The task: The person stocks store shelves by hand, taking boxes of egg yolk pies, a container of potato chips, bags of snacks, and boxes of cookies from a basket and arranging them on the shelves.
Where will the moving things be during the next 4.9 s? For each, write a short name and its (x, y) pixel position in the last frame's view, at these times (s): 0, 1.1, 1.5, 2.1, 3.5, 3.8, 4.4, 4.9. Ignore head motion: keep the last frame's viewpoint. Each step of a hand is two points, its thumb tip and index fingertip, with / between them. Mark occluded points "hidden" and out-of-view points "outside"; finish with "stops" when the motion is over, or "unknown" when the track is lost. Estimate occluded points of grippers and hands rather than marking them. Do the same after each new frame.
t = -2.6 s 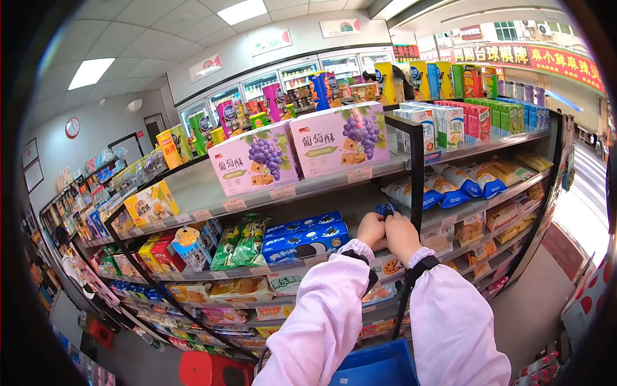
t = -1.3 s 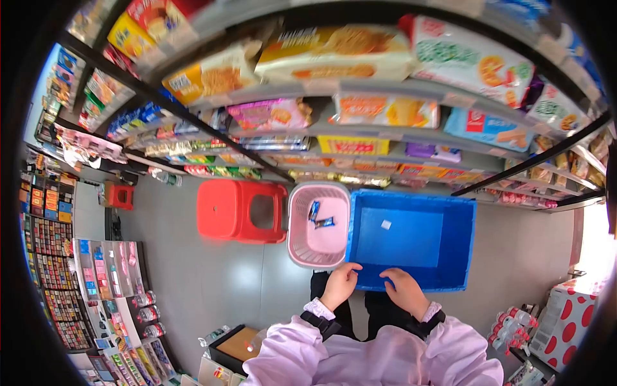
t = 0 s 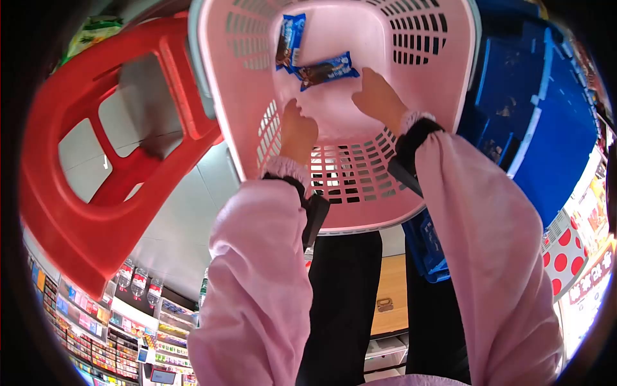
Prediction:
small blue cookie packet: (326, 71) (330, 113) (440, 283) (517, 384) hidden hidden hidden hidden
left hand: (305, 116)/(295, 98) (323, 143)/(326, 134) (338, 277)/(342, 254) outside/(510, 370) unknown
right hand: (355, 92)/(361, 73) (332, 111)/(335, 95) (462, 245)/(426, 214) (525, 378)/(535, 348) unknown

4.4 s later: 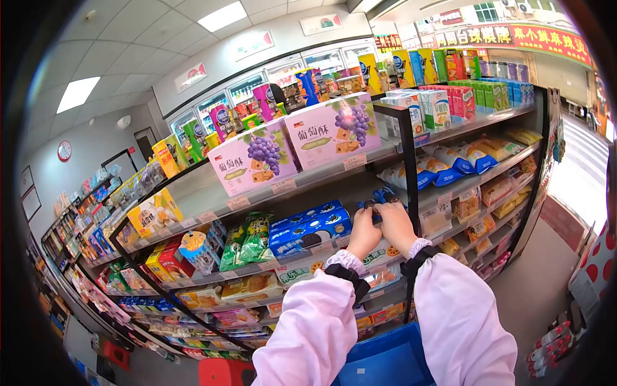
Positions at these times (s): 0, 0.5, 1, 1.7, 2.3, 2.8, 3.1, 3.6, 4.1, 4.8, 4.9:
small blue cookie packet: (297, 377) (297, 377) (297, 377) (297, 377) (297, 377) (297, 377) (297, 377) (293, 383) outside outside (315, 385)
left hand: (380, 224)/(373, 206) (381, 224)/(374, 205) (346, 335)/(347, 319) outside outside outside outside outside outside outside outside
right hand: (382, 217)/(378, 207) (381, 226)/(379, 211) (375, 333)/(370, 324) outside outside outside (295, 384)/(297, 385) (294, 385)/outside outside outside outside

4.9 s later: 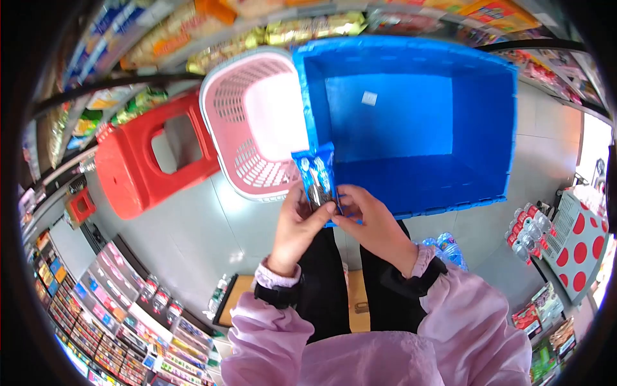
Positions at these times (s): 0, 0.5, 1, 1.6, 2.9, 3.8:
small blue cookie packet: (319, 179) (503, 365) hidden hidden hidden hidden
left hand: (332, 206)/(323, 183) outside/(498, 351) unknown
right hand: (335, 219)/(339, 193) (472, 385)/(502, 339) unknown

